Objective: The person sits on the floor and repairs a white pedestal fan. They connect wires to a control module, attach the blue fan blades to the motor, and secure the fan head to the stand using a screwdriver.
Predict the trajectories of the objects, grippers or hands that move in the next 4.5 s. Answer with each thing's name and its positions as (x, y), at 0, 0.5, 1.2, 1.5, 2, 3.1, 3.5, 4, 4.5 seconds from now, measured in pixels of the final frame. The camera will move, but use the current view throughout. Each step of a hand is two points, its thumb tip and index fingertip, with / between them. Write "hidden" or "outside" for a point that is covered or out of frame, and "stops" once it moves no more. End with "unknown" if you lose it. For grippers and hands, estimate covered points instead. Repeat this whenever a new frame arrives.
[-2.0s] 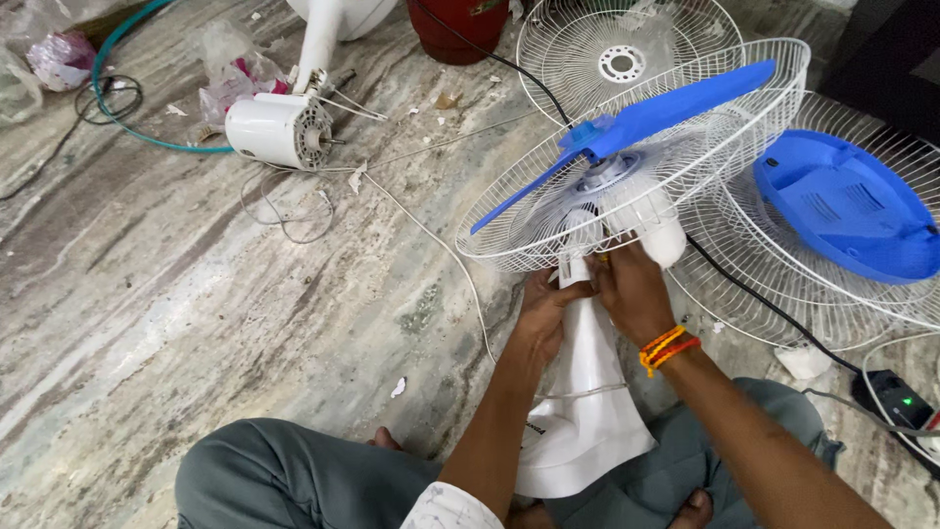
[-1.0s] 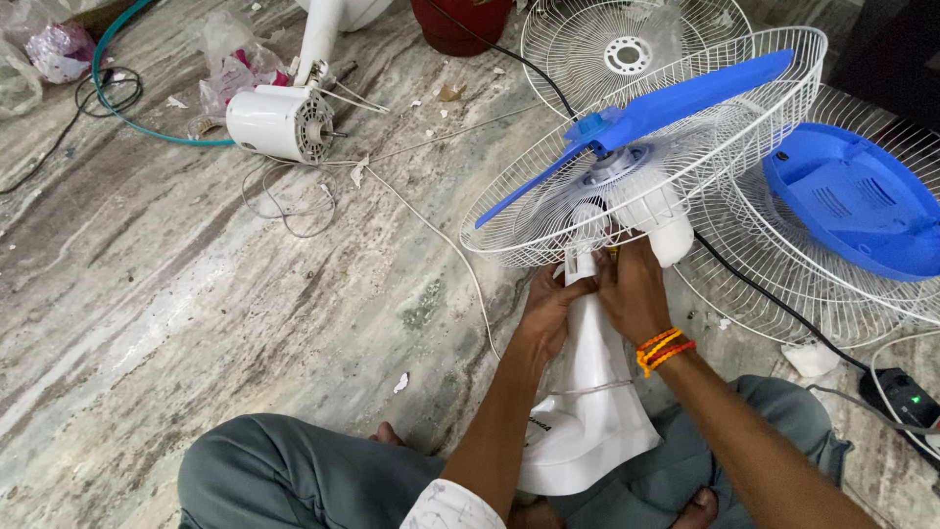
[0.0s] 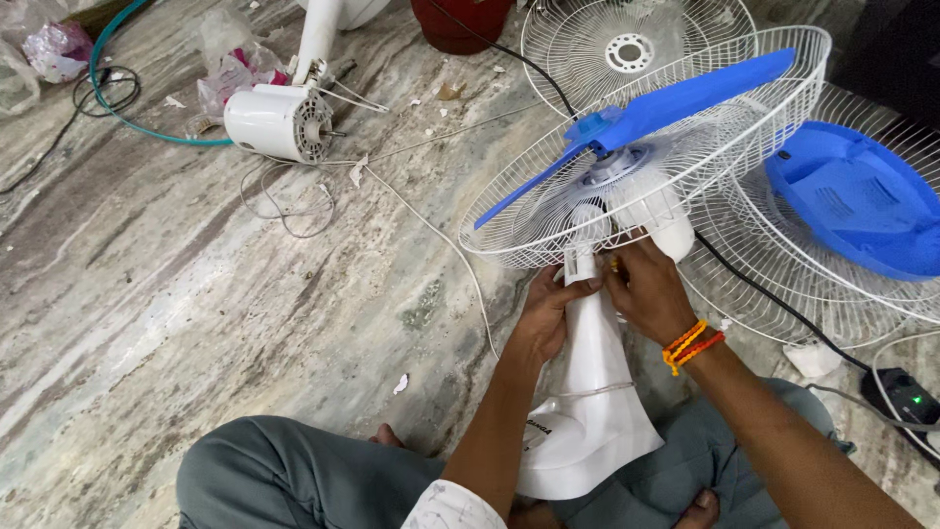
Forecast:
yellow-handled screwdriver: (614, 262) (618, 262) (621, 265) (628, 266) (625, 269) (628, 264) stops

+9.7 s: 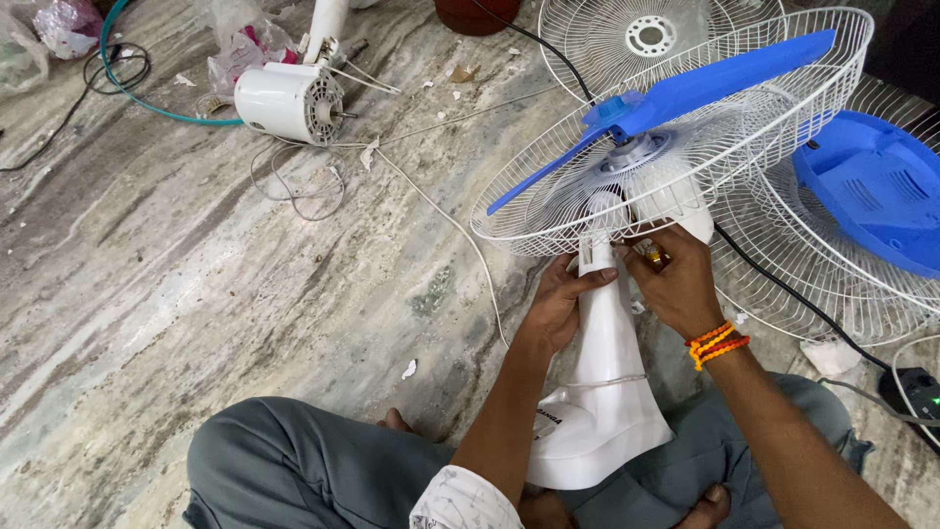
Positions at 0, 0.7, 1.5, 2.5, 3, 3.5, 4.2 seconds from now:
yellow-handled screwdriver: (654, 254) (647, 247) (649, 249) (651, 246) (653, 250) (664, 250) (681, 291)
right hand: (625, 255)/(622, 236) (622, 244)/(626, 236) (615, 247)/(631, 230) (631, 243)/(630, 237) (624, 249)/(632, 235) (635, 246)/(637, 232) (659, 300)/(663, 288)

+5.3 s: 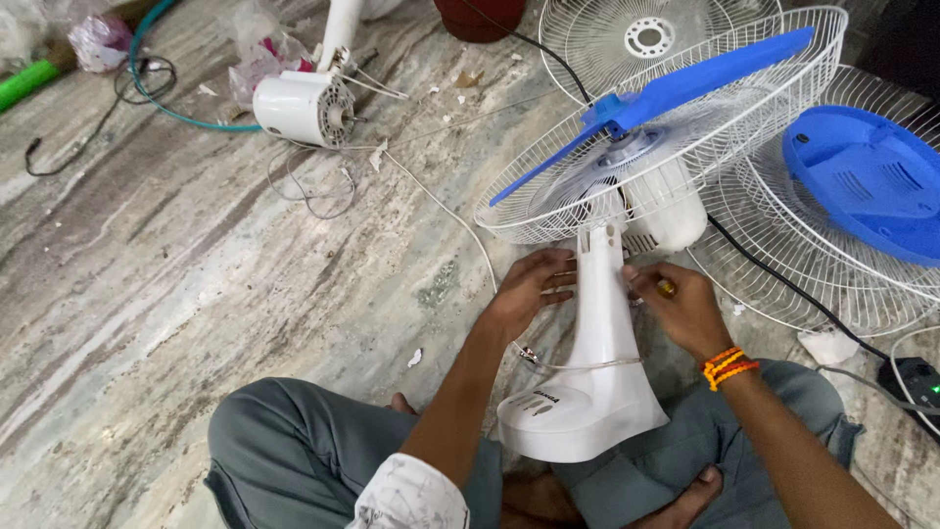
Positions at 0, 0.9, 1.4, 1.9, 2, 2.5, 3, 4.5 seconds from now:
white plastic fan stand: (596, 367) (592, 338) (543, 300) (514, 294) (500, 295) (468, 321) (465, 327) (385, 272)
fan head with blue blades and wire guard: (651, 137) (642, 113) (618, 100) (580, 96) (568, 97) (573, 129) (578, 148) (607, 156)
yellow-handled screwdriver: (664, 287) (706, 306) (716, 311) (763, 317) (781, 317) (816, 321) (826, 317) (662, 225)
left hand: (564, 261)/(572, 257) (628, 266)/(583, 229) (576, 235)/(544, 198) (538, 225)/(519, 206) (526, 228)/(510, 211) (505, 268)/(491, 235) (502, 278)/(492, 245) (464, 304)/(468, 260)
right hand: (628, 276)/(629, 280) (674, 288)/(662, 310) (685, 292)/(671, 301) (746, 265)/(719, 276) (776, 259)/(743, 271) (821, 257)/(786, 277) (841, 248)/(805, 267) (694, 112)/(680, 129)

